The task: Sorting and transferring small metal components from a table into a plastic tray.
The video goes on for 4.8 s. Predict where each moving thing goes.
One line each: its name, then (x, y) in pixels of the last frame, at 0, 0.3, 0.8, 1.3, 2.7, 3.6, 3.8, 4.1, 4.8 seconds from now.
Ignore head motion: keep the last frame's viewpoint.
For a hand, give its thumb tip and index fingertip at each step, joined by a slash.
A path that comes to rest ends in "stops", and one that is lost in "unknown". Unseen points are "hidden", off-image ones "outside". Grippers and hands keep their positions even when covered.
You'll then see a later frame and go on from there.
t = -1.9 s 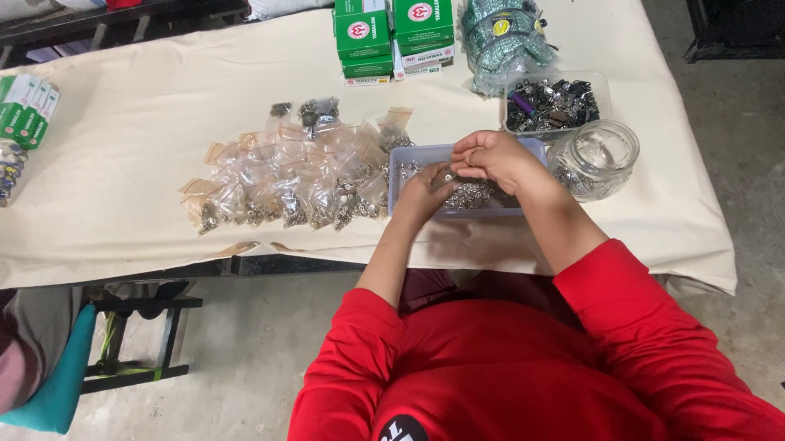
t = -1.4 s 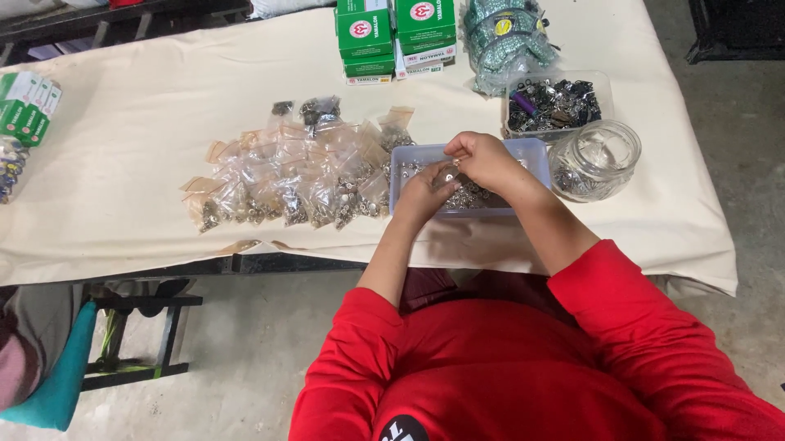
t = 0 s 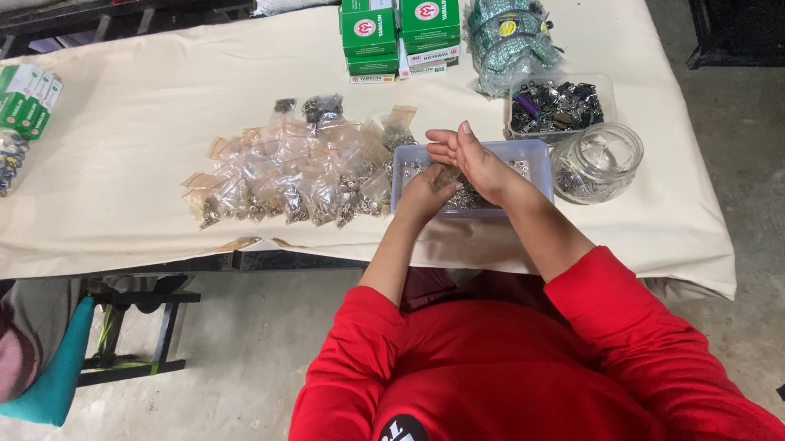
small clear zip bag of metal parts: (445, 179) (448, 180) (459, 184) (463, 185) (356, 201) (346, 188) (346, 188) (347, 189) (353, 193)
left hand: (458, 187)/(450, 170) (459, 190)/(451, 168) (454, 177)/(456, 156) (473, 190)/(466, 159) (359, 206)/(357, 192) (349, 192)/(333, 179) (349, 192)/(333, 180) (348, 203)/(329, 187) (366, 222)/(357, 196)
right hand: (467, 124)/(426, 132) (466, 132)/(433, 134) (471, 175)/(452, 163) (461, 165)/(465, 165) (491, 213)/(494, 193) (493, 216)/(493, 200) (493, 215)/(493, 202) (493, 215)/(493, 203) (496, 221)/(497, 206)

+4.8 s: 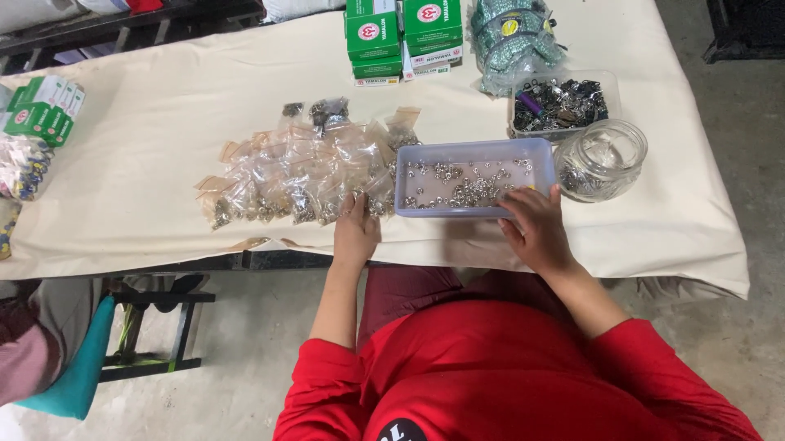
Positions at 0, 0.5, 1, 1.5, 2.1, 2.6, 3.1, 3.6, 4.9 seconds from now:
small clear zip bag of metal parts: (351, 191) (331, 196) stops
small clear zip bag of metal parts: hidden hidden (324, 201) (322, 198) (370, 201) (464, 268) (463, 271) (458, 280) (461, 278)
left hand: (371, 221)/(362, 196) (337, 223)/(336, 204) (329, 205)/(320, 198) (314, 185)/(315, 184) (365, 194)/(361, 193) (454, 273)/(456, 250) (463, 275)/(461, 270) (460, 278)/(461, 275) (468, 276)/(469, 271)
right hand: (498, 218)/(500, 204) (497, 229)/(503, 208) (499, 228)/(504, 206) (499, 227)/(503, 208) (485, 228)/(484, 207) (468, 253)/(461, 258) (475, 264)/(471, 251) (467, 278)/(463, 270) (469, 277)/(463, 271)

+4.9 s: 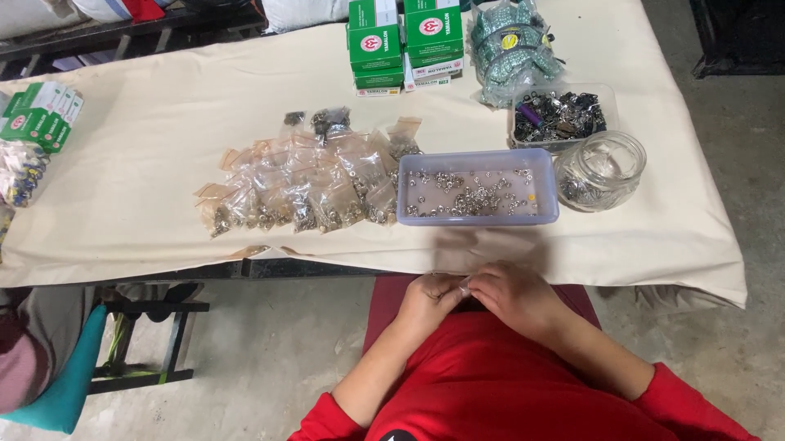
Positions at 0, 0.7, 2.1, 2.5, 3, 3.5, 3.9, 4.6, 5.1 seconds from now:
small clear zip bag of metal parts: (465, 290) (473, 303) (450, 282) (409, 256) (391, 255) (403, 194) (429, 185) (449, 191) (449, 191)
left hand: (472, 289)/(472, 284) (475, 292)/(479, 312) (459, 285)/(466, 264) (412, 259)/(417, 233) (384, 248)/(394, 227) (413, 193)/(407, 170) (446, 179)/(432, 162) (459, 197)/(444, 178) (459, 196)/(443, 178)
right hand: (473, 290)/(466, 284) (482, 300)/(468, 295) (507, 204)/(488, 217) (453, 199)/(460, 223) (404, 206)/(416, 225) (478, 208)/(466, 179) (481, 209)/(477, 198) (479, 198)/(473, 190) (491, 214)/(493, 204)

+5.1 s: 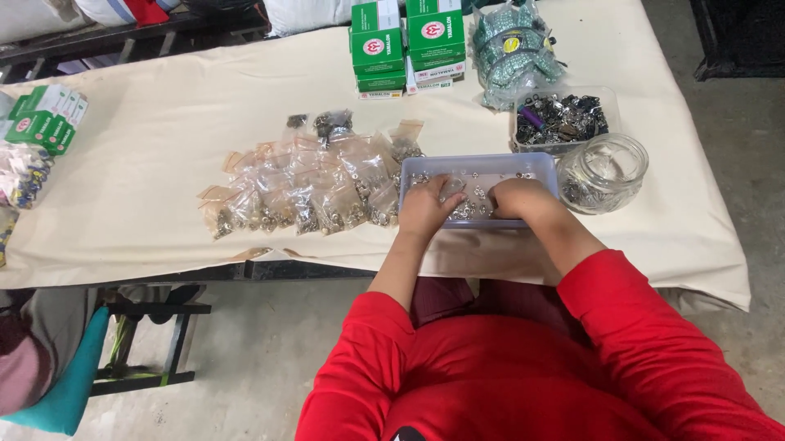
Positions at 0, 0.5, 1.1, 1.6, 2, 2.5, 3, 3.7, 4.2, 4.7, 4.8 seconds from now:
handful of small silver metal parts: hidden (495, 193) (499, 183) (490, 174) (476, 172) (476, 171) (476, 172) (474, 170) (472, 173) stops
right hand: (495, 215)/(496, 205) (488, 206)/(485, 201) (492, 170)/(485, 163) (486, 183)/(477, 167) (475, 176)/(462, 169) stops

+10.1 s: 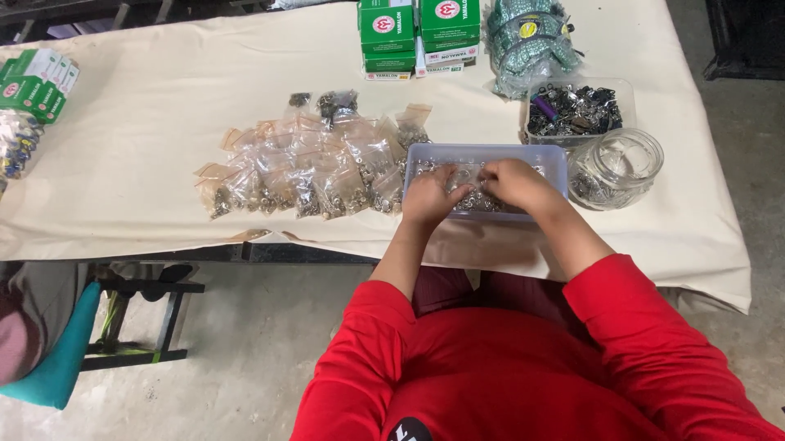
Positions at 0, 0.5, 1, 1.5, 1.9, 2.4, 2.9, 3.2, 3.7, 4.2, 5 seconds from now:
small clear zip bag of metal parts: (462, 180) (463, 180) (462, 180) (463, 180) (462, 180) (461, 178) (459, 179) (460, 179) (460, 176) (462, 169) (482, 184)
left hand: (471, 188)/(454, 170) (472, 187)/(454, 170) (471, 188)/(452, 170) (472, 188)/(454, 169) (472, 189)/(454, 170) (472, 187)/(454, 168) (471, 188)/(454, 169) (471, 189)/(454, 169) (467, 178)/(457, 161) (441, 143)/(454, 129) (480, 171)/(488, 163)
right hand: (486, 183)/(484, 184) (480, 205)/(481, 197) (498, 205)/(496, 201) (490, 180)/(488, 176) (478, 168)/(476, 163) (479, 168)/(476, 163) (478, 166)/(469, 160) (475, 168)/(466, 162) (487, 168)/(477, 153) (474, 176)/(473, 169) (494, 179)/(494, 179)

